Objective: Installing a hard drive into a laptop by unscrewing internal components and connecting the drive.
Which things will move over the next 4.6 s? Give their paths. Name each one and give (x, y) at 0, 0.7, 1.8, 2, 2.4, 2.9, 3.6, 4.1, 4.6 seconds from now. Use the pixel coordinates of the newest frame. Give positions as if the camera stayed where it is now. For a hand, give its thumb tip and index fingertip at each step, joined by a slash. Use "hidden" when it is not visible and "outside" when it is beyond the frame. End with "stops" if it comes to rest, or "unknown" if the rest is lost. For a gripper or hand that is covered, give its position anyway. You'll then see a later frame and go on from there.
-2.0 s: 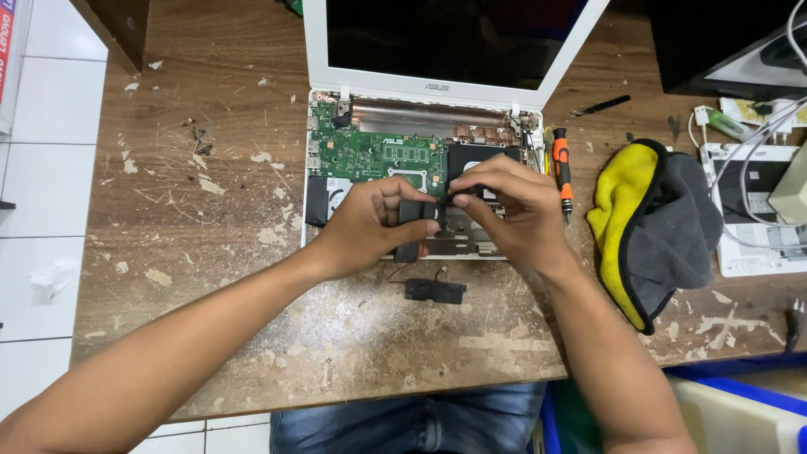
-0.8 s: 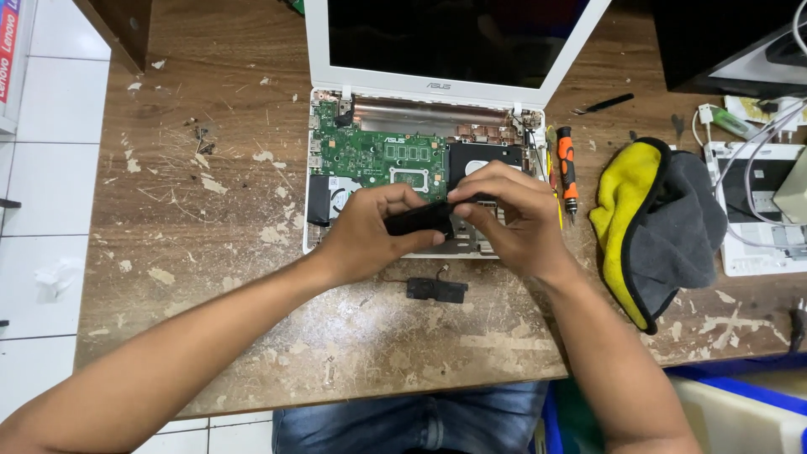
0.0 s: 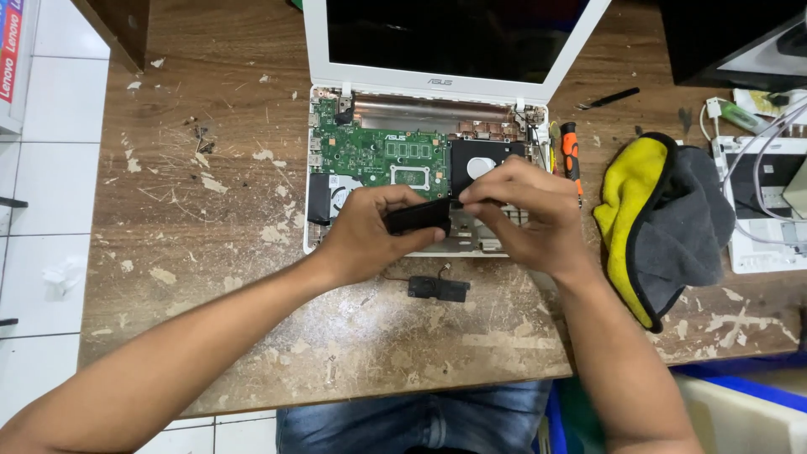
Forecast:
black laptop speaker module: (420, 217) (420, 213) (417, 209) (417, 208) (419, 203) (430, 221) (435, 220) (437, 202) (438, 210)
left hand: (440, 239)/(433, 226) (442, 231)/(440, 212) (433, 231)/(439, 202) (436, 231)/(441, 204) (436, 231)/(436, 208) (438, 238)/(431, 211) (438, 239)/(432, 191) (431, 236)/(432, 192) (423, 240)/(435, 201)
right hand: (462, 201)/(458, 207) (457, 208)/(453, 213) (446, 207)/(441, 210) (465, 201)/(462, 201) (460, 192)/(454, 192) (436, 210)/(429, 204) (444, 209)/(439, 210) (444, 205)/(442, 201) (449, 203)/(446, 201)

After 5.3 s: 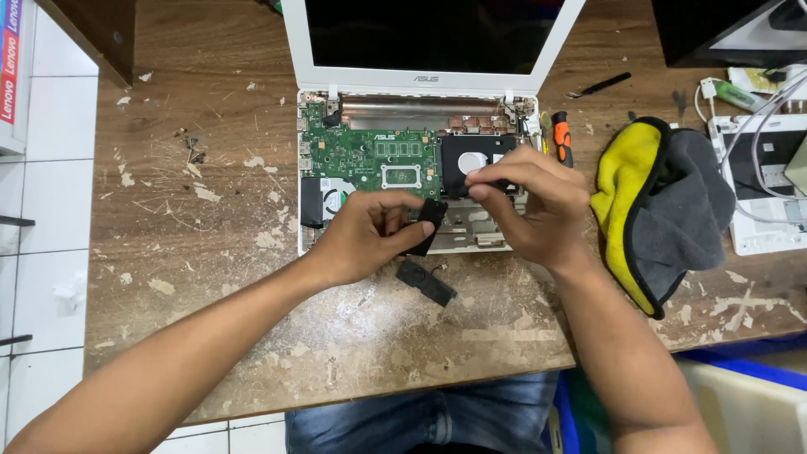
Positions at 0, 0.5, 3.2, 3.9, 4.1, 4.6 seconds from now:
black laptop speaker module: (427, 226) (429, 222) (429, 224) (419, 215) (413, 215) (406, 226)
strip of black tape: hidden hidden hidden (468, 150) (470, 160) (468, 169)
left hand: (425, 235)/(427, 215) (429, 223)/(434, 213) (424, 227)/(426, 223) (426, 232)/(430, 211) (422, 230)/(416, 215) (421, 219)/(401, 217)
right hand: (469, 182)/(468, 176) (480, 166)/(475, 158) (531, 449)/(545, 414) (450, 164)/(444, 156) (449, 167)/(443, 163) (443, 184)/(442, 173)

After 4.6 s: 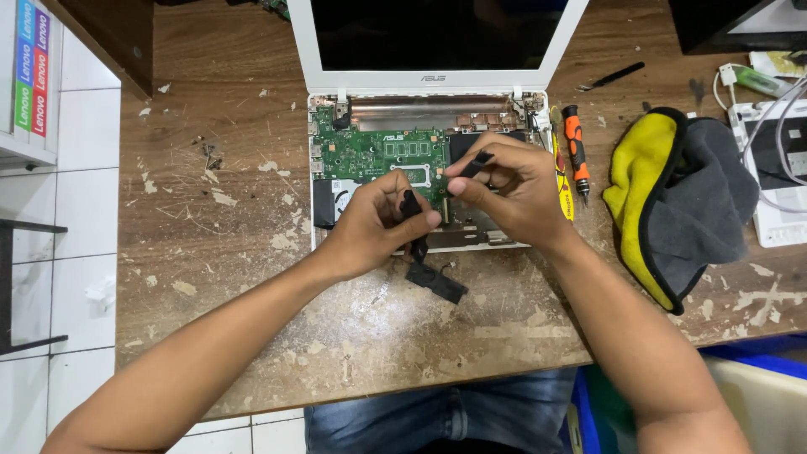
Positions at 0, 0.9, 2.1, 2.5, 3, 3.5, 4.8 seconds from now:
black laptop speaker module: (415, 224) (441, 215) (442, 222) (413, 208) stops
strip of black tape: (474, 166) (479, 167) (468, 178) (473, 181) (466, 187) (468, 184) (469, 175)
left hand: (430, 218)/(409, 216) (430, 223)/(439, 201) (435, 223)/(441, 204) (431, 217)/(432, 180) (425, 210)/(434, 169) (431, 212)/(436, 169) (427, 216)/(427, 187)
right hand: (449, 182)/(449, 171) (457, 177)/(458, 167) (442, 190)/(445, 185) (445, 190)/(454, 180) (436, 188)/(441, 186) (444, 180)/(446, 180) (444, 174)/(448, 170)

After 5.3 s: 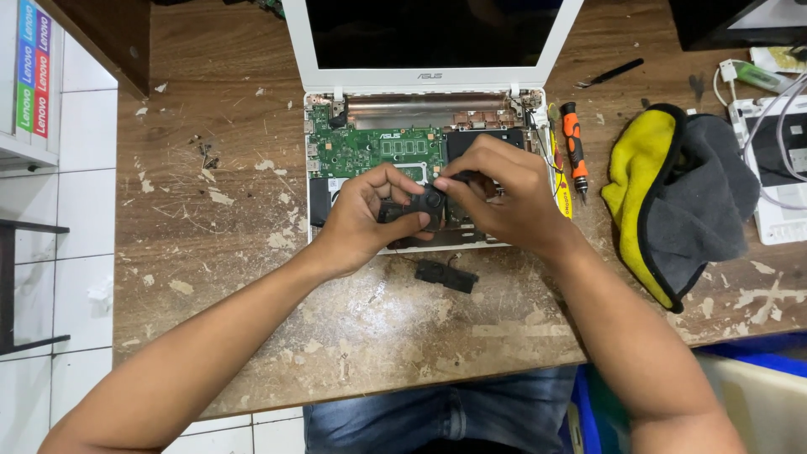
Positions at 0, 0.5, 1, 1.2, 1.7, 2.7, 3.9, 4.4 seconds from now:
black laptop speaker module: (415, 207) (411, 210) (408, 212) (407, 208) (406, 206) (408, 202) (434, 214) (438, 222)
strip of black tape: (462, 178) (454, 193) hidden hidden hidden hidden (458, 169) (462, 175)
left hand: (429, 219)/(423, 192) (429, 221)/(424, 193) (431, 224)/(421, 184) (430, 221)/(415, 185) (429, 221)/(415, 186) (425, 216)/(425, 175) (427, 203)/(439, 198) (427, 203)/(439, 213)
right hand: (439, 176)/(440, 174) (427, 201)/(430, 198) (427, 197)/(426, 199) (434, 202)/(434, 211) (430, 207)/(427, 212) (428, 196)/(419, 195) (437, 172)/(436, 168) (433, 182)/(436, 175)

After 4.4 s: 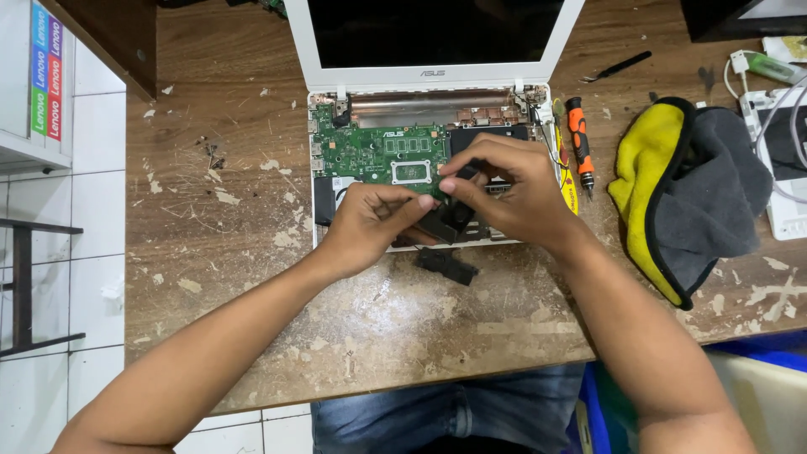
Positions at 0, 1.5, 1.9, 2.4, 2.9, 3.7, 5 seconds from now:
black laptop speaker module: (441, 219) (454, 226) (438, 212) (435, 213) (439, 212) (434, 222) (416, 224)
left hand: (430, 201)/(442, 211) (440, 247)/(442, 207) (433, 242)/(442, 190) (432, 234)/(443, 181) (427, 213)/(447, 175) (437, 237)/(437, 205) (437, 228)/(431, 194)
right hand: (436, 180)/(439, 172) (428, 198)/(430, 195) (435, 196)/(434, 193) (430, 196)/(425, 198) (434, 183)/(427, 181) (436, 198)/(433, 196) (427, 193)/(422, 193)

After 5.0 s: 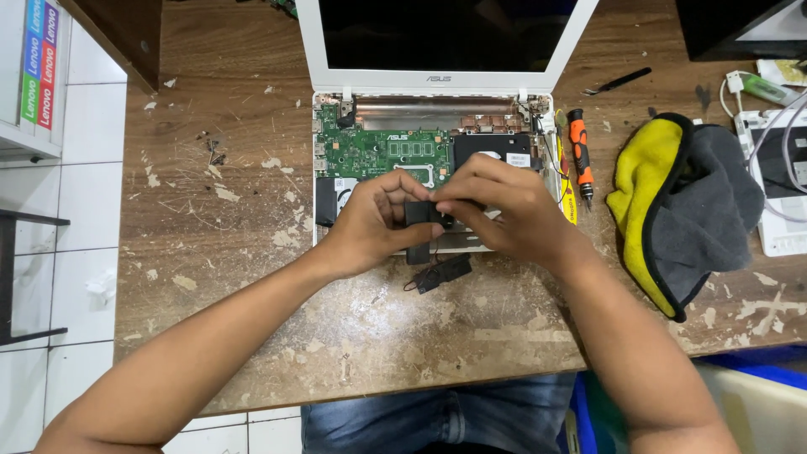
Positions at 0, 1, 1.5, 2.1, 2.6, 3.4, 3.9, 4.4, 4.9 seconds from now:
black laptop speaker module: (420, 228) (421, 224) (409, 220) (414, 215) (419, 210) (433, 213) (433, 213) (427, 217) (440, 217)
left hand: (440, 233)/(435, 199) (440, 231)/(439, 199) (438, 233)/(450, 203) (437, 232)/(448, 198) (426, 207)/(443, 179) (425, 202)/(423, 201) (423, 202)/(418, 200) (426, 203)/(426, 194) (436, 226)/(445, 204)
right hand: (433, 198)/(428, 197) (451, 182)/(440, 178) (425, 214)/(416, 211) (422, 205)/(413, 206) (444, 182)/(432, 177) (464, 182)/(454, 176) (456, 179)/(448, 176) (430, 205)/(425, 210) (443, 188)/(437, 185)

